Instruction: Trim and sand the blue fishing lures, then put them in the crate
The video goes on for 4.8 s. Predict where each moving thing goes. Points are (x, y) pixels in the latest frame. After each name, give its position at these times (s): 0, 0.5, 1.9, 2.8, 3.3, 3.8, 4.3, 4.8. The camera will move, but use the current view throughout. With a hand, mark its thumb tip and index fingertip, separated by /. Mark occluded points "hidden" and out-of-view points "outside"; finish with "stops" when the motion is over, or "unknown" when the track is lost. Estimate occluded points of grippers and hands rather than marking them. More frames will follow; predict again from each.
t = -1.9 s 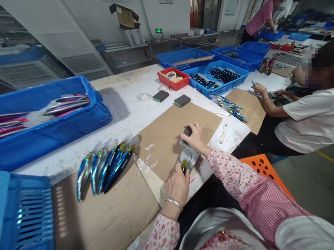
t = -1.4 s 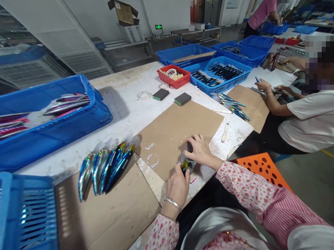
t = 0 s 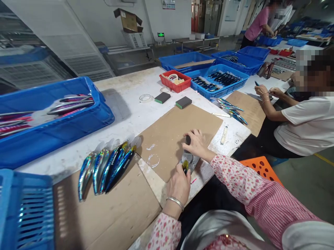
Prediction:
dark sanding sponge: (188, 141) (183, 141) (193, 139) (190, 141) (190, 150) (202, 136) stops
white-handled trimming knife: (224, 135) (224, 135) (224, 135) (224, 135) (224, 135) (224, 133) (226, 134) (208, 155)
right hand: (183, 145)/(184, 138) (177, 143)/(178, 135) (186, 144)/(187, 136) (186, 149)/(185, 142) (185, 153)/(183, 145) (215, 130)/(218, 128) (223, 137)/(222, 136) (195, 160)/(195, 160)

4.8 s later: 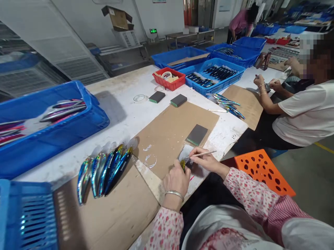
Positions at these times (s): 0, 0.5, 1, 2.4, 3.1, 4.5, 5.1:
white-handled trimming knife: (203, 153) (203, 166) (202, 168) (203, 166) (203, 167) stops
right hand: (191, 158)/(191, 158) (191, 164)/(193, 165) (190, 165)/(193, 168) (192, 164)/(195, 167) (191, 163)/(194, 167) stops

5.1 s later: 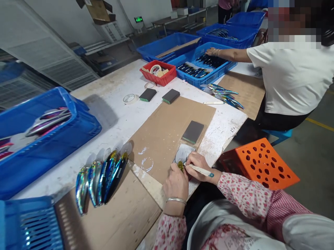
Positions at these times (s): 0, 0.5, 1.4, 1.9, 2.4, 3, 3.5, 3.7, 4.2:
blue fishing lure with yellow head: (181, 167) (180, 168) (171, 172) (171, 175) (162, 180) (161, 160) (164, 159) stops
white-handled trimming knife: (199, 170) (200, 167) (202, 158) (218, 128) (208, 132) (191, 147) (190, 153) stops
left hand: (182, 168)/(177, 170) (181, 167)/(176, 170) (183, 168)/(176, 165) (174, 174)/(173, 169) (172, 175)/(173, 169) (163, 162)/(172, 159) (166, 160)/(174, 159) stops
right hand: (186, 165)/(190, 168) (187, 164)/(190, 167) (189, 162)/(190, 164) (210, 134)/(215, 137) (199, 140)/(200, 139) (181, 153)/(184, 152) (180, 158)/(184, 159) stops

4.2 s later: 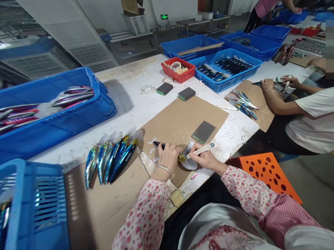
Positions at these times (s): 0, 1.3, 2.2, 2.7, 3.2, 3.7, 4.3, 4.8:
blue fishing lure with yellow head: (172, 153) (167, 167) (168, 171) stops
dark sanding sponge: (204, 132) (204, 132) (184, 143) (193, 143) (183, 144) (192, 143) (186, 143) (192, 143)
white-handled trimming knife: (201, 150) (222, 133) (220, 134) stops
left hand: (174, 154)/(180, 153) (172, 166)/(174, 162) (178, 169)/(178, 164) (179, 169)/(179, 165) (179, 168)/(179, 164) stops
right hand: (190, 153)/(193, 155) (220, 130)/(225, 124) (182, 151)/(181, 145) (186, 149)/(184, 146) stops

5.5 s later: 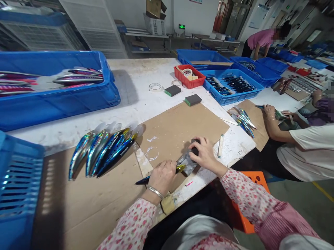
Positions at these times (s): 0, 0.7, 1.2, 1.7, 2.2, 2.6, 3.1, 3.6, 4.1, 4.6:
blue fishing lure with yellow head: (163, 174) (163, 175) (162, 174) (163, 174) (162, 172) (167, 178) (179, 174) (181, 172) (182, 170) (177, 167)
dark sanding sponge: (195, 147) (197, 147) (180, 146) (190, 147) (201, 138) (205, 141) (198, 147) (197, 142) stops
left hand: (173, 170)/(174, 168) (173, 171)/(174, 169) (173, 171)/(172, 169) (172, 171)/(173, 169) (173, 166)/(173, 164) (181, 171)/(183, 161) (184, 177)/(181, 164) unknown
right hand: (187, 152)/(186, 148) (187, 152)/(186, 147) (181, 153)/(180, 148) (185, 152)/(183, 148) (193, 140)/(193, 136) (197, 145)/(198, 141) (193, 150)/(193, 146) (191, 146)/(192, 142) (192, 146)/(192, 141) (189, 148)/(188, 143)

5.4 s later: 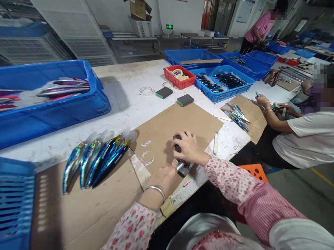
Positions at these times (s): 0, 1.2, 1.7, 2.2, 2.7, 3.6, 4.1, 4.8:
blue fishing lure with yellow head: (175, 170) (175, 169) (178, 172) (175, 170) (176, 185) (175, 181) (170, 177) (163, 172)
dark sanding sponge: (177, 144) (198, 138) (184, 148) (189, 134) (192, 145) (196, 137) (198, 139) (198, 139)
white-handled trimming knife: (216, 143) (216, 143) (216, 143) (216, 143) (216, 143) (216, 143) (220, 146) (228, 152)
left hand: (170, 172)/(174, 164) (172, 173)/(175, 162) (180, 175)/(177, 165) (180, 173)/(176, 160) (188, 172)/(182, 162) (184, 176)/(178, 163) unknown
right hand: (181, 150)/(180, 146) (192, 143)/(192, 139) (177, 149)/(180, 143) (181, 141)/(182, 136) (186, 147)/(186, 143) (191, 133)/(192, 129) unknown

